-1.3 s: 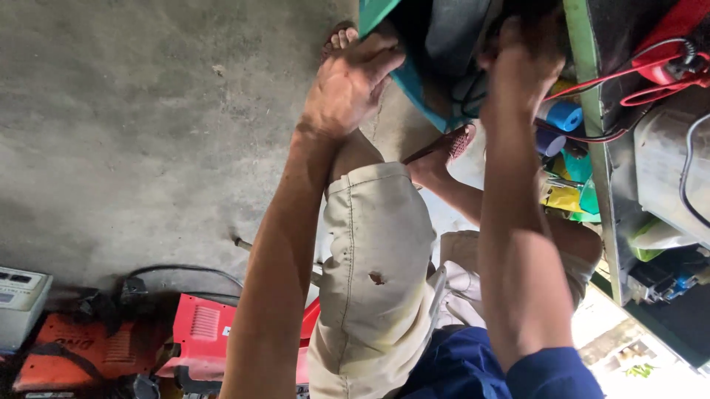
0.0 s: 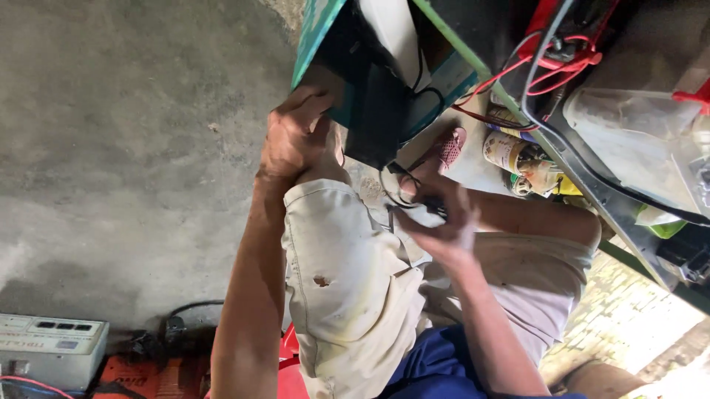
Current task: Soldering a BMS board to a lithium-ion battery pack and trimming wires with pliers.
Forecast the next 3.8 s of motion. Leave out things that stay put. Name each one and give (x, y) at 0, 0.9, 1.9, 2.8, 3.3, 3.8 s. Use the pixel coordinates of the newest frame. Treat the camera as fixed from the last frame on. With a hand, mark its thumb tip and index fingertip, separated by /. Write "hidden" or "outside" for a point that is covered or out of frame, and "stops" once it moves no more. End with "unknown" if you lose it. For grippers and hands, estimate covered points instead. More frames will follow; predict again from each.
teal cardboard box: (383, 61) outside outside outside hidden hidden
plain black power adapter with cord: (377, 116) (429, 82) (459, 111) (453, 102) (461, 107) (434, 58)
black Li-ion charger with label: hidden hidden (366, 29) (626, 215) (608, 197) (352, 251)
left hand: (331, 117)/(336, 100) (365, 54)/(375, 56) (355, 73)/outside (563, 227)/(562, 261) (587, 207)/(521, 266) (393, 256)/(307, 276)
right hand: (397, 202)/(418, 186) (430, 128)/(458, 103) (446, 133)/(494, 111) (452, 129)/(488, 106) (459, 133)/(488, 104) (440, 64)/(441, 71)

